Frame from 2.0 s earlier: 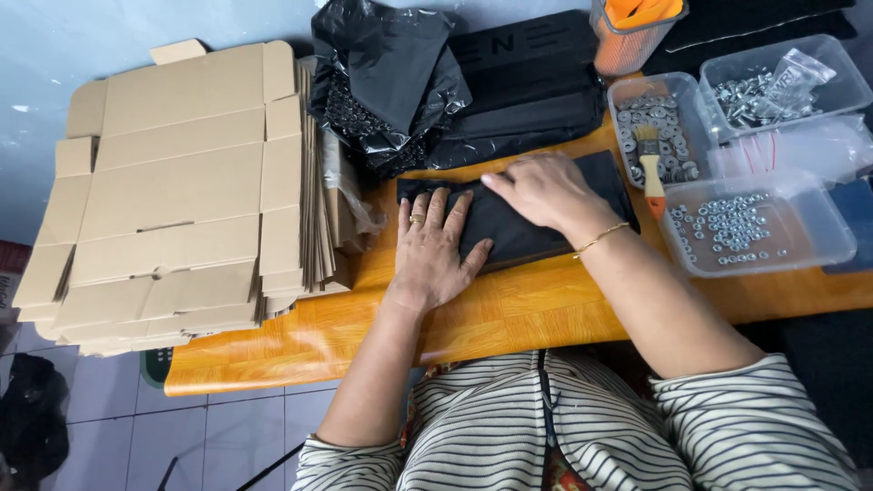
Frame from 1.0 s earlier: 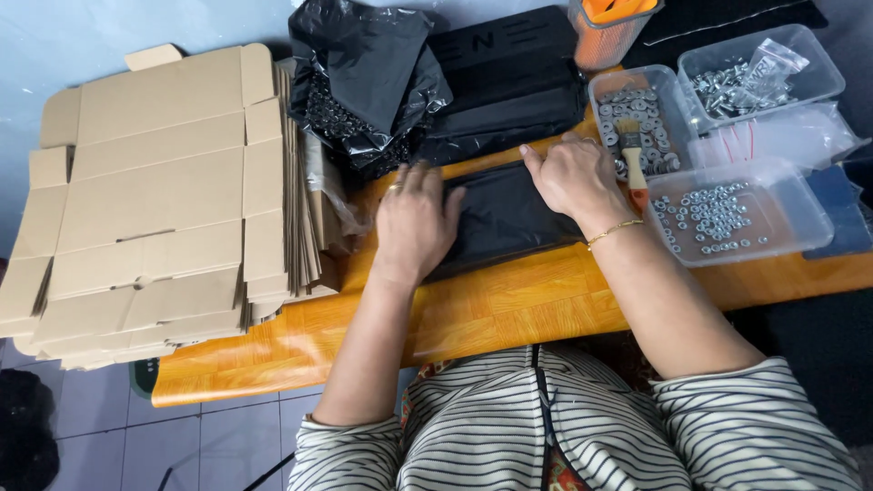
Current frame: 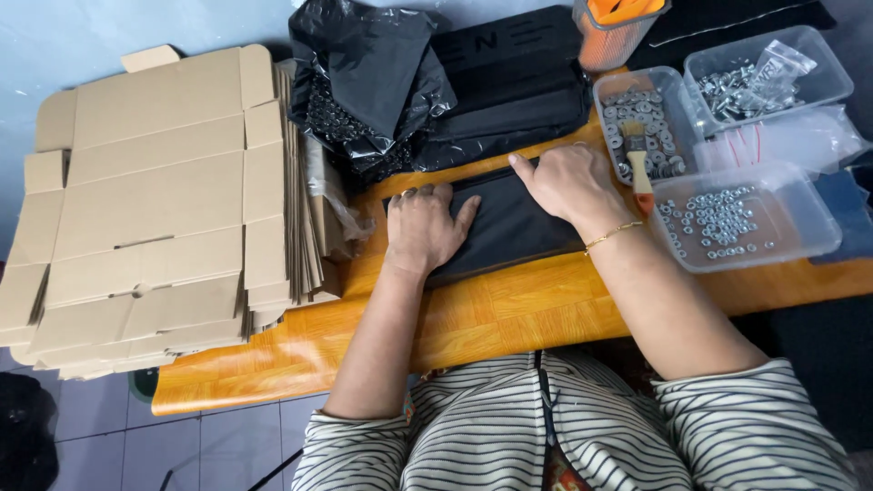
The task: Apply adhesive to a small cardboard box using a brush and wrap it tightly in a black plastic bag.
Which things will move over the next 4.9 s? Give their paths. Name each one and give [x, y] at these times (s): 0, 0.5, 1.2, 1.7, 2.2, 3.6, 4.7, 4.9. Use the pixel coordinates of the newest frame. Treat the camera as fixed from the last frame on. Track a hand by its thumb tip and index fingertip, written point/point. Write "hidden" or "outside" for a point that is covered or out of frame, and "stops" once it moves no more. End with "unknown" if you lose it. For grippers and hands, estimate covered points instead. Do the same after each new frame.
box wrapped in black plastic: [502, 221] [494, 221] [480, 210] [478, 219] [479, 219] [490, 226] [498, 229] [501, 233]
left hand: [477, 200]/[446, 201] [407, 194]/[378, 207] [384, 191]/[386, 191] [372, 192]/[379, 196] [367, 200]/[372, 208] [361, 210]/[374, 227] [389, 208]/[386, 219] [386, 206]/[385, 220]
right hand: [512, 157]/[548, 178] [518, 151]/[548, 162] [550, 133]/[563, 121] [566, 137]/[577, 115] [547, 160]/[546, 152] [558, 176]/[564, 177] [568, 171]/[577, 165] [572, 170]/[578, 163]

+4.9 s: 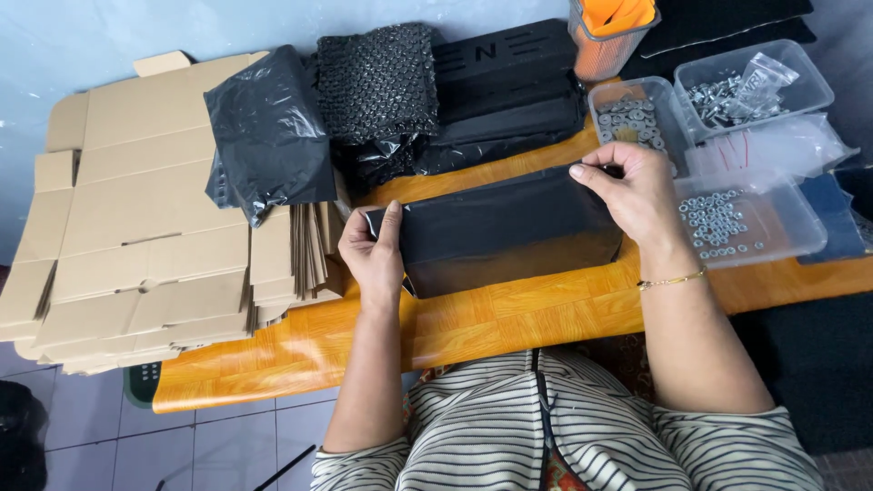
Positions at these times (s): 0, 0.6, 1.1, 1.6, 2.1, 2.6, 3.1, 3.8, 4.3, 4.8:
box wrapped in black plastic: [505, 230] [511, 236] [509, 242] [511, 240] [514, 239] [512, 242] [509, 240] [516, 242] [513, 240] [526, 246]
left hand: [392, 203]/[391, 217] [400, 206]/[392, 216] [390, 210]/[380, 206] [456, 225]/[447, 214] [516, 274]/[480, 214] [490, 284]/[454, 227] [488, 279]/[456, 226] [471, 266]/[434, 213] [439, 246]/[410, 218] [435, 223]/[422, 229]
right hand: [573, 170]/[579, 164] [580, 170]/[584, 161] [580, 175]/[579, 165] [580, 175]/[579, 167] [580, 175]/[582, 169] [612, 163]/[609, 159] [487, 242]/[493, 205] [591, 192]/[584, 185] [584, 220]/[604, 181] [600, 211]/[621, 174]

